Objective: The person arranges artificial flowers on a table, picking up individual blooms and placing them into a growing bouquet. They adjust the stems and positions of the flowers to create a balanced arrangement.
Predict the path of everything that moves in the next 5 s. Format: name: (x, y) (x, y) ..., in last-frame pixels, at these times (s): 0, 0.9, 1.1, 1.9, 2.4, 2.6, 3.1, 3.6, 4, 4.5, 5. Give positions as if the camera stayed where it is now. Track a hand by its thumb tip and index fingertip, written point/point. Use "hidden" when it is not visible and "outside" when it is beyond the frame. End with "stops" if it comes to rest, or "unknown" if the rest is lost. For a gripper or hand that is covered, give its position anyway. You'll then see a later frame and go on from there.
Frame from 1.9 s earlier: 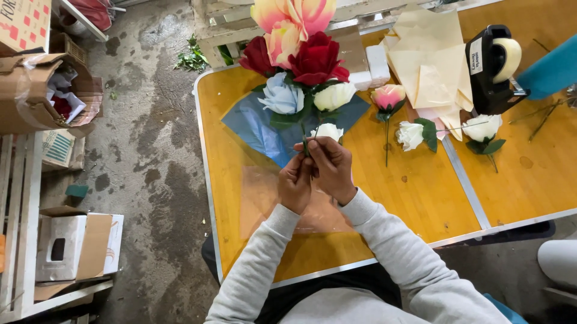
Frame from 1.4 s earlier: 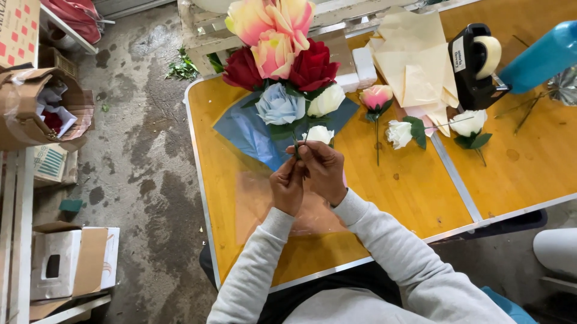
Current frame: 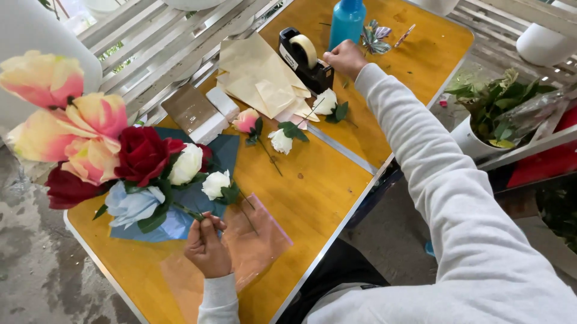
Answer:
bouquet of artificial flowers: (122, 162) (128, 160) (130, 160) (128, 161) (125, 159) (121, 160) (113, 150) (129, 152) (140, 148) (147, 146) (159, 144)
strip of clear tape: hidden (324, 60) (324, 61) (325, 65) (331, 73) (329, 70) (188, 207) (183, 211) (188, 210) (193, 211) (201, 211)
left hand: (205, 220)/(214, 217) (208, 218)/(218, 217) (207, 219)/(216, 215) (208, 220)/(215, 215) (208, 219)/(217, 217) (207, 219)/(216, 215) (192, 216)/(198, 210) (195, 217)/(201, 210) (202, 217)/(207, 211) (206, 218)/(209, 210) (205, 220)/(212, 215)
right hand: (325, 55)/(339, 64) (330, 60)/(335, 70) (330, 62)/(335, 69) (330, 69)/(335, 71) (336, 73)/(341, 77) (335, 68)/(331, 74) (195, 209)/(195, 207) (191, 216)/(193, 215) (189, 212)/(194, 212) (193, 212)/(198, 208) (201, 211)/(202, 210)

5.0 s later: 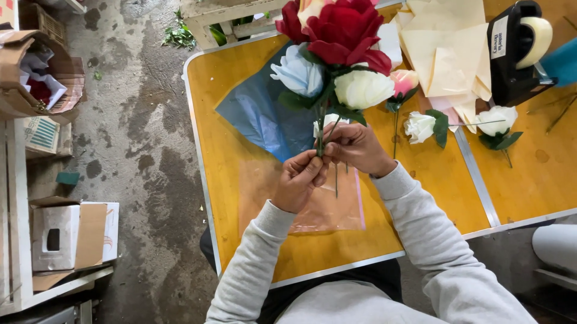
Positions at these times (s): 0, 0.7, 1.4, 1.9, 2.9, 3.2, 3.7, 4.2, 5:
bouquet of artificial flowers: (332, 56) (324, 59) (334, 59) (326, 57) (324, 59) (363, 58) (341, 56) (315, 52) (295, 53)
strip of clear tape: (321, 148) (321, 149) (319, 146) (314, 142) (306, 143) (308, 142) (306, 139) (302, 140) (309, 145)
left hand: (320, 158)/(328, 157) (319, 158)/(329, 158) (315, 153)/(312, 149) (314, 150)/(312, 153) (299, 144)/(299, 141) (301, 144)/(300, 140) (296, 143)/(295, 140) (293, 142)/(293, 140) (299, 146)/(297, 143)
right hand: (322, 147)/(321, 146) (324, 147)/(320, 146) (320, 142)/(323, 144) (316, 142)/(320, 141) (313, 146)/(305, 145) (314, 142)/(310, 144) (320, 132)/(316, 139) (309, 143)/(306, 132) (312, 137)/(309, 138)

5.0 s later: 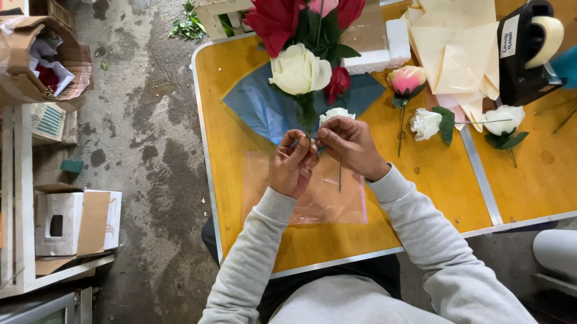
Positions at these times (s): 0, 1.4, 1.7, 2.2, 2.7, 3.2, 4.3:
bouquet of artificial flowers: (305, 43) (329, 43) (330, 44) (331, 43) (324, 41) (328, 45) (314, 54)
left hand: (305, 137)/(303, 134) (307, 139)/(307, 138) (313, 141)/(310, 139) (311, 139)/(314, 136) (312, 140)/(314, 135) (309, 139)/(312, 134) (315, 141)/(315, 140)

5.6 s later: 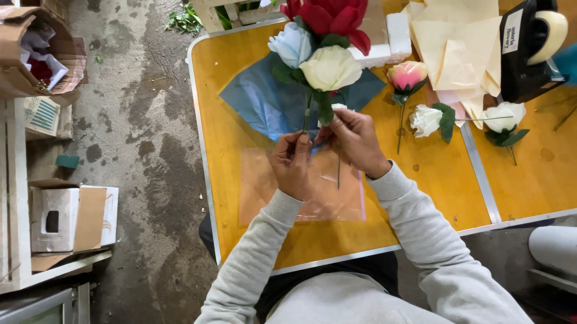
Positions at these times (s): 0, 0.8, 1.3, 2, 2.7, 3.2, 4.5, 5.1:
bouquet of artificial flowers: (323, 45) (322, 36) (314, 28) (369, 30) (337, 34) (308, 31) (318, 41) (323, 43)
left hand: (304, 135)/(305, 135) (309, 137)/(311, 136) (310, 140)/(309, 139) (306, 136)/(311, 131) stops
right hand: (327, 114)/(316, 118) (319, 128)/(316, 130) (319, 131)/(315, 131) (315, 127)/(316, 125) (314, 130)/(316, 127) (315, 130)/(314, 124) (316, 127)/(320, 126) (321, 122)/(325, 121)

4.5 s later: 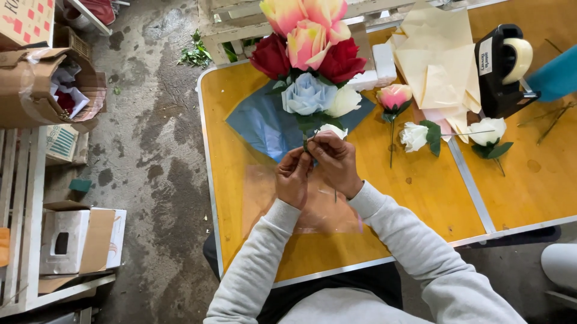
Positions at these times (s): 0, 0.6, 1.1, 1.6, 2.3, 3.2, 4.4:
bouquet of artificial flowers: (309, 70) (313, 71) (321, 75) (317, 72) (330, 76) (326, 78) (295, 31)
left hand: (306, 153)/(309, 149) (308, 155)/(310, 149) (311, 156)/(312, 149) (311, 156)/(310, 149) (319, 159)/(317, 152) (317, 160)/(319, 149) (306, 114)/(309, 105)
right hand: (311, 144)/(314, 142) (315, 139)/(318, 139) (316, 138)/(320, 138) (314, 142)/(321, 133) (318, 142)/(320, 143) (321, 146)/(320, 144) (309, 148)/(305, 138)

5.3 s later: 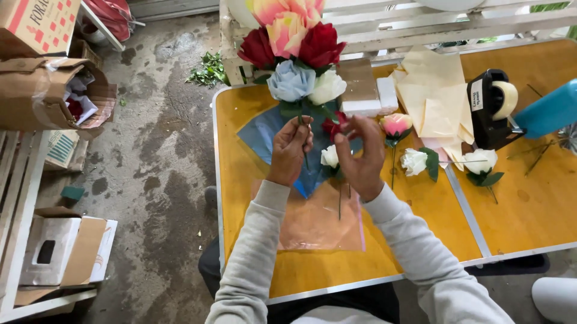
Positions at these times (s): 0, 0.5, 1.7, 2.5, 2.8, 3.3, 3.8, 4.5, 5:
bouquet of artificial flowers: (293, 59) (290, 55) (270, 58) (268, 64) (272, 64) (286, 80) (281, 59) stops
left hand: (305, 125)/(311, 120) (294, 123)/(302, 120) (293, 121)/(298, 124) (291, 132)/(295, 126) (292, 137)/(296, 136) (291, 143)/(292, 131) (291, 126)/(295, 129) stops
right hand: (339, 135)/(356, 114) (323, 108)/(328, 106) (326, 111)/(340, 92) (354, 122)/(351, 101) (318, 123)/(318, 115) (335, 108)/(338, 94) (332, 108)/(331, 77) (324, 103)/(328, 95) (321, 107)/(333, 89)

